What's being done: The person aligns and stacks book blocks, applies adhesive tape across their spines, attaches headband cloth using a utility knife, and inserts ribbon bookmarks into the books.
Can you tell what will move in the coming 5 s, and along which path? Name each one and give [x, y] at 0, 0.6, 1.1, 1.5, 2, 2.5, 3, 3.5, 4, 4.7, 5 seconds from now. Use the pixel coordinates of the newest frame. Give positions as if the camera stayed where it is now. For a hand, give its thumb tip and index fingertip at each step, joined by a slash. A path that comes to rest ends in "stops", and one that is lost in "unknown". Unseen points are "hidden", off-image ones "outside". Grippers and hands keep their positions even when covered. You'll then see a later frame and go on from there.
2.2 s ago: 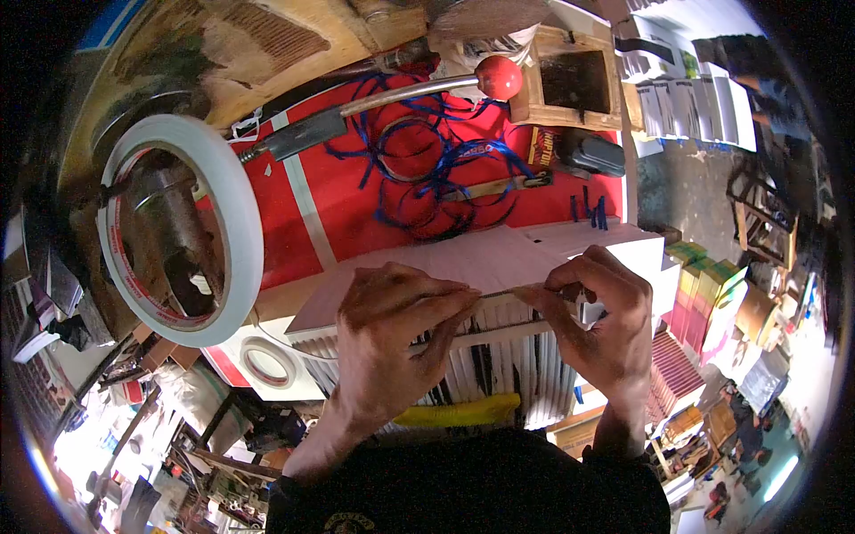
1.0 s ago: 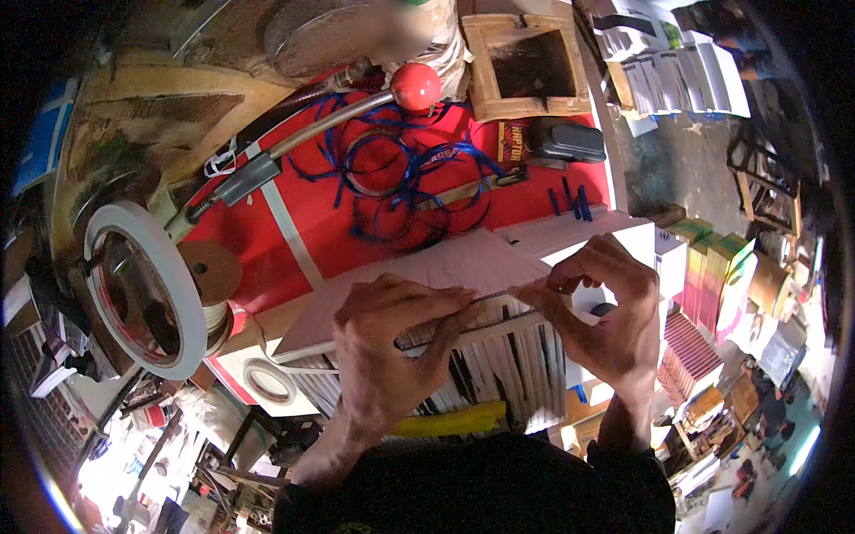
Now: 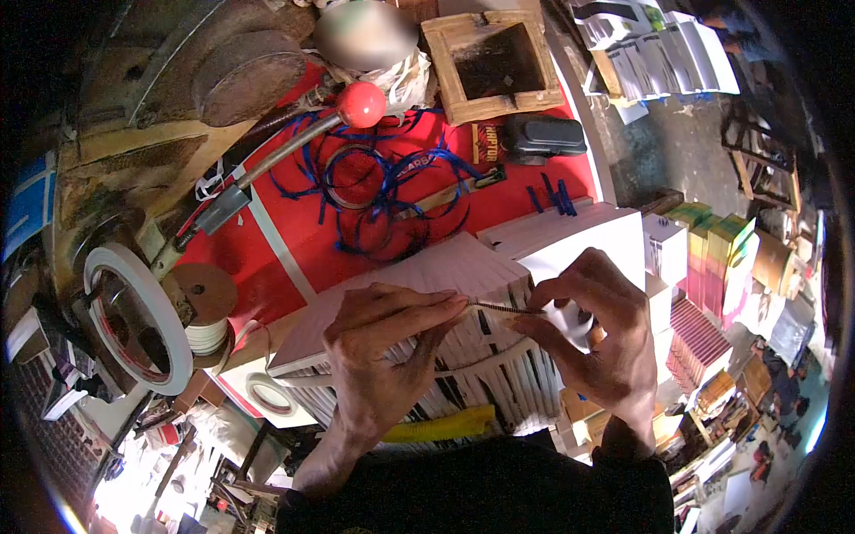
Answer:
yellow utility knife: [441, 427] [441, 427] [441, 427] [441, 427] [441, 427] [441, 427] [441, 427] [441, 427] [595, 429] [693, 412] [676, 344]
white headband cloth strip: [494, 308] [497, 293] [496, 292] [505, 288] [526, 277] [497, 284] [399, 342] [391, 353] [428, 389] [500, 321] [474, 316]
left hand: [447, 319]/[459, 299] [448, 316]/[455, 297] [451, 314]/[457, 297] [457, 311]/[468, 290] [511, 282]/[511, 267] [446, 311]/[434, 303] [274, 368]/[266, 359] [271, 365]/[269, 347] [430, 352]/[427, 311] [551, 298]/[545, 264] [553, 256]/[557, 237]
right hand: [532, 316]/[539, 297] [546, 286]/[552, 273] [549, 280]/[556, 268] [553, 277]/[553, 256] [551, 277]/[549, 256] [548, 278]/[548, 269] [535, 276]/[539, 257] [413, 476]/[394, 450] [569, 501]/[596, 473] [760, 479]/[764, 453] [676, 430]/[685, 400]

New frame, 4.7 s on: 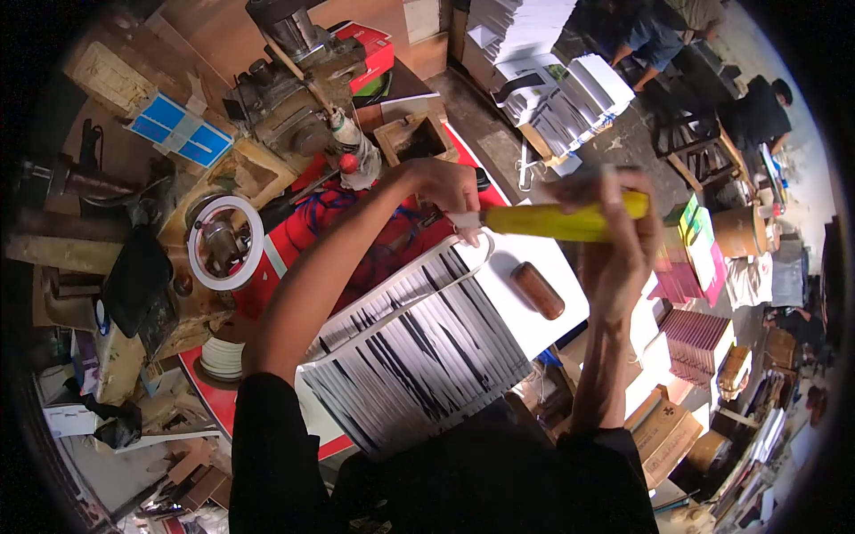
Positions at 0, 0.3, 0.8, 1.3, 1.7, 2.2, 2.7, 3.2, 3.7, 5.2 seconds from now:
yellow utility knife: [550, 222] [506, 195] [464, 194] [453, 182] [449, 169] [549, 164] [374, 202] [377, 216] stops
brown wooden block: [538, 290] [538, 290] [538, 290] [538, 290] [538, 290] [538, 290] [538, 290] [538, 290] [538, 290] [474, 201]
white headband cloth strip: [448, 283] [433, 292] [431, 299] [430, 302] [438, 298] [452, 242] [319, 332] [265, 374] [215, 409] [358, 219]
left hand: [467, 245]/[462, 235] [465, 228]/[469, 223] [466, 222]/[467, 215] [470, 217]/[469, 207] [473, 209]/[469, 200] [476, 213]/[474, 202] [305, 354]/[318, 335] [243, 419]/[236, 408] [187, 473]/[187, 476] [486, 392]/[489, 338]
right hand: [607, 187]/[598, 182] [479, 184]/[483, 180] [421, 183]/[432, 184] [405, 169]/[416, 179] [404, 160]/[419, 171] [665, 94]/[628, 101] [385, 148]/[393, 142] [281, 433]/[266, 414] [211, 485]/[197, 477] [459, 225]/[526, 143]

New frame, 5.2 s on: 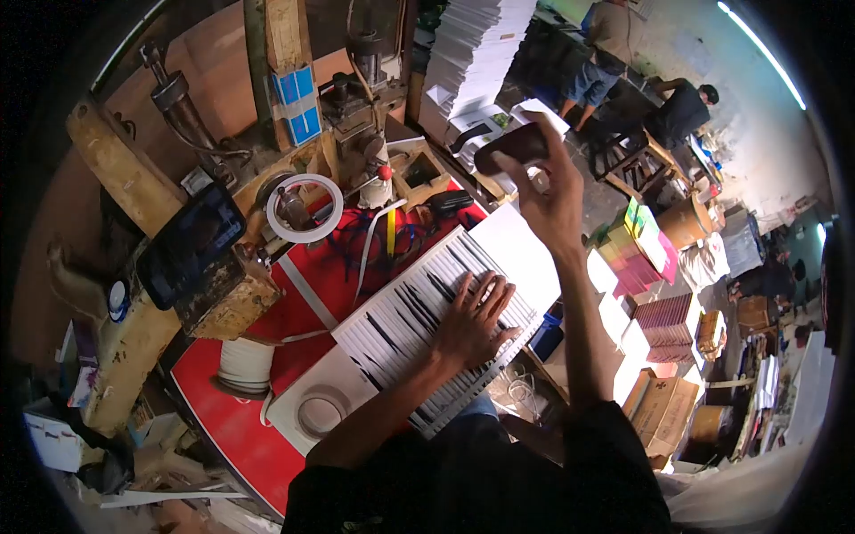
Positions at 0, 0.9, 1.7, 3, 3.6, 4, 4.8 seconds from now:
brown wooden block: [512, 147] [429, 243] [345, 293] [297, 352] [305, 359] stops
left hand: [517, 329]/[509, 286] [499, 344]/[493, 309] [446, 383]/[437, 344] [294, 364]/[290, 349] [293, 403]/[273, 388] [318, 425]/[298, 410] [304, 417]/[283, 406]
right hand: [504, 162]/[532, 119] [449, 246]/[453, 206] [362, 304]/[348, 257] [422, 411]/[415, 407] [415, 420]/[414, 416] [414, 422]/[417, 417] [552, 322]/[546, 313]

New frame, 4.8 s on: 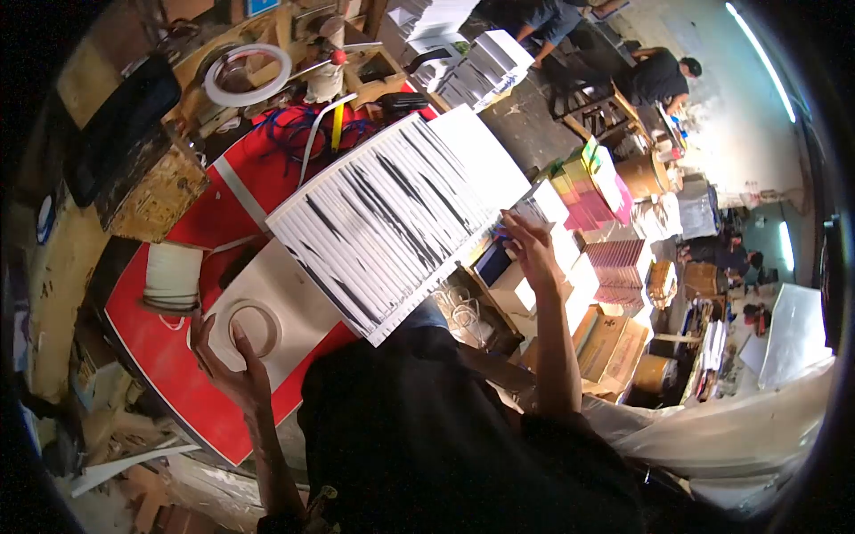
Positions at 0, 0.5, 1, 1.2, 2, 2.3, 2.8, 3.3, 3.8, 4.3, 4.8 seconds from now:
blue ribbon bookmark: hidden hidden hidden hidden hidden hidden hidden [428, 201] [458, 197] [536, 162] [545, 273]
blue ribbon bookmark: hidden hidden hidden hidden hidden hidden hidden [407, 214] [416, 207] [420, 211] [445, 205]
left hand: [232, 327]/[208, 314] [375, 266]/[364, 242] [496, 202]/[505, 185] [498, 197]/[508, 182] [192, 361]/[186, 353] [200, 336]/[173, 327] [215, 290]/[183, 276] [436, 224]/[417, 193] [379, 220]/[373, 218] [337, 194]/[328, 179] [555, 223]/[559, 242]
right hand: [512, 223]/[504, 214] [506, 224]/[499, 215] [502, 219]/[508, 208] [489, 222]/[521, 194] [514, 214]/[513, 192] [414, 109]/[405, 98] [372, 125]/[364, 120] [457, 197]/[439, 173] [505, 190]/[503, 184] [585, 190]/[575, 192] [570, 284]/[567, 283]

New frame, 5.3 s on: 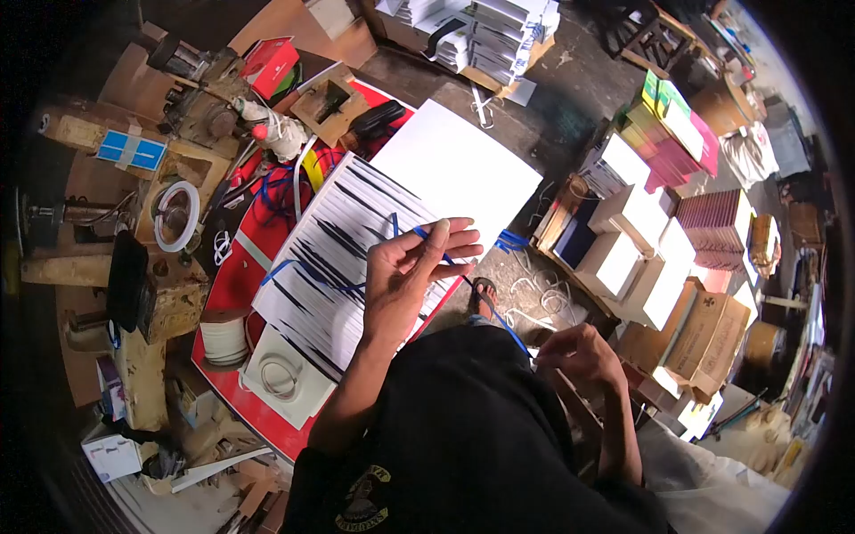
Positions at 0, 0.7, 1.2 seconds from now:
blue ribbon bookmark: [497, 315] [474, 284] [469, 240]
left hand: [443, 226]/[464, 224] [471, 278]/[477, 261] [442, 221]/[446, 205]
right hand: [544, 362]/[541, 357] [481, 291]/[479, 288] [490, 255]/[484, 256]

